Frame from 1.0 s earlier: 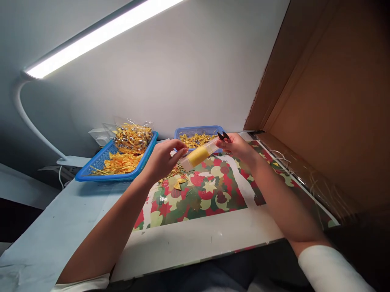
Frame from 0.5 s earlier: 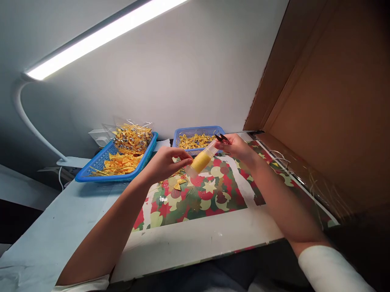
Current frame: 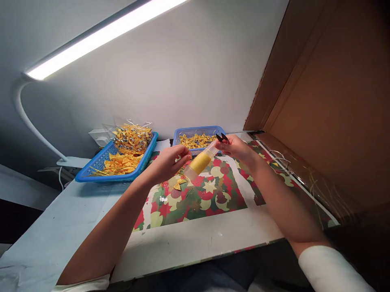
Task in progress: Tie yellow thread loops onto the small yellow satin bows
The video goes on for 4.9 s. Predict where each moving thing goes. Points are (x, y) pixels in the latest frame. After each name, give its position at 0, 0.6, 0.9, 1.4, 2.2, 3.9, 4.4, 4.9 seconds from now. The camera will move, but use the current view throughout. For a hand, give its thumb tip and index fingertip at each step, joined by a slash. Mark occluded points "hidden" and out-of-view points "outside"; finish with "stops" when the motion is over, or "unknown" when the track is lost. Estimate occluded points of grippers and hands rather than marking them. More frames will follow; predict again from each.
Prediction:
spool of yellow thread: (200, 162) (203, 164) (202, 164) (202, 166) (256, 130) hidden (286, 141) (286, 141)
red and black thread snips: (224, 140) (224, 140) (224, 140) (224, 141) (272, 124) hidden (228, 166) (229, 168)
left hand: (190, 155)/(187, 161) (194, 166)/(190, 172) (194, 164)/(191, 171) (194, 164)/(190, 171) (207, 176)/(206, 180) (184, 173)/(183, 173) (186, 189)/(186, 188) (187, 178)/(184, 184)
right hand: (214, 143)/(220, 149) (214, 143)/(220, 149) (214, 145)/(220, 149) (214, 146)/(217, 152) (260, 123)/(267, 126) unknown

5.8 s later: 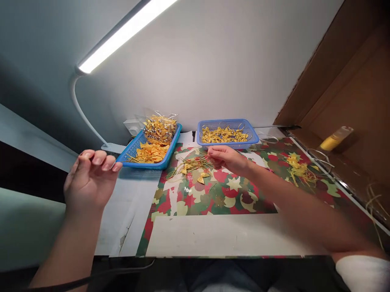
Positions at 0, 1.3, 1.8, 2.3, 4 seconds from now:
left hand: (93, 152)/(97, 161) (102, 187)/(105, 193) (83, 202)/(83, 208) (126, 144)/(135, 136) (203, 189)/(210, 201)
right hand: (207, 152)/(217, 158) (179, 110)/(194, 116) (180, 46)/(204, 56) (172, 102)/(195, 108) (289, 190)/(297, 214)

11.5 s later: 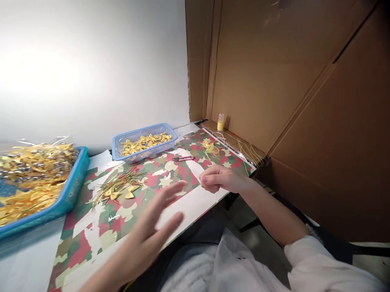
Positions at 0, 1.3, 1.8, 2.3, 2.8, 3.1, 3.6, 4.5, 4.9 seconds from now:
thin yellow thread strand: hidden hidden (173, 209) (172, 201) (171, 199) (167, 200) (165, 208) (171, 203) (169, 202)
left hand: (183, 214)/(185, 192) (119, 233)/(116, 234) (170, 210)/(176, 223) (158, 206)/(156, 227) (161, 205)/(155, 228) (162, 204)/(154, 225) (155, 203)/(150, 225) (166, 203)/(156, 225) (164, 201)/(158, 224)
right hand: (201, 180)/(217, 186) (188, 196)/(202, 202) (171, 207)/(185, 208) (177, 200)/(188, 206) (180, 194)/(186, 209) (183, 186)/(186, 199) (166, 211)/(179, 220) (178, 188)/(191, 200) (174, 200)/(176, 205)

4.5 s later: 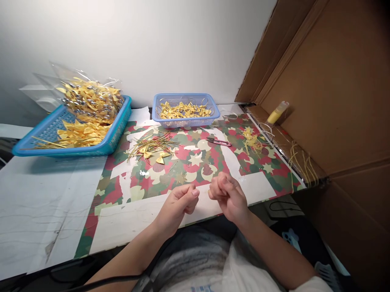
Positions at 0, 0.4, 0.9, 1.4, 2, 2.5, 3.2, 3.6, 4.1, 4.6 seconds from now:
thin yellow thread strand: (204, 189) (202, 186) (196, 189) (205, 196) (195, 186) (193, 190) (193, 192) (191, 193) (190, 190) (187, 189)
left hand: (201, 188)/(183, 203) (199, 185)/(185, 203) (196, 184)/(182, 202) (196, 192)/(182, 207) (188, 186)/(176, 205) (191, 187)/(176, 203) (191, 185)/(173, 201) (185, 182)/(169, 199) (190, 186)/(172, 204) (178, 181)/(163, 199)
right hand: (220, 178)/(225, 194) (208, 187)/(207, 191) (196, 199)/(204, 207) (211, 196)/(219, 203) (213, 184)/(207, 176) (196, 194)/(195, 201) (201, 195)/(204, 206) (209, 190)/(203, 192) (194, 194)/(197, 205) (200, 190)/(197, 192)

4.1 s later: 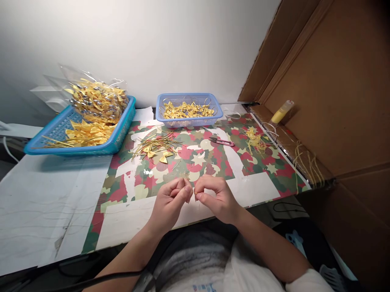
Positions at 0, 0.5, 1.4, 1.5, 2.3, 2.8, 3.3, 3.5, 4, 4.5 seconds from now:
thin yellow thread strand: (193, 190) (190, 188) (188, 183) (187, 183) (190, 185) (185, 186) (189, 187) (195, 185) (195, 169) (199, 168)
left hand: (193, 185)/(175, 203) (182, 180)/(167, 198) (185, 182)/(171, 199) (185, 183)/(171, 199) (175, 179)/(153, 198) (183, 184)/(164, 199) (184, 184)/(177, 195) (190, 189)/(193, 192) (188, 181)/(191, 175) (197, 174)/(196, 181)
right hand: (198, 194)/(200, 204) (203, 190)/(200, 191) (192, 194)/(191, 186) (189, 195)/(187, 188) (208, 189)/(212, 197) (187, 194)/(182, 184) (197, 186)/(195, 190) (202, 183)/(197, 187) (206, 166)/(199, 172) (204, 164)/(201, 167)

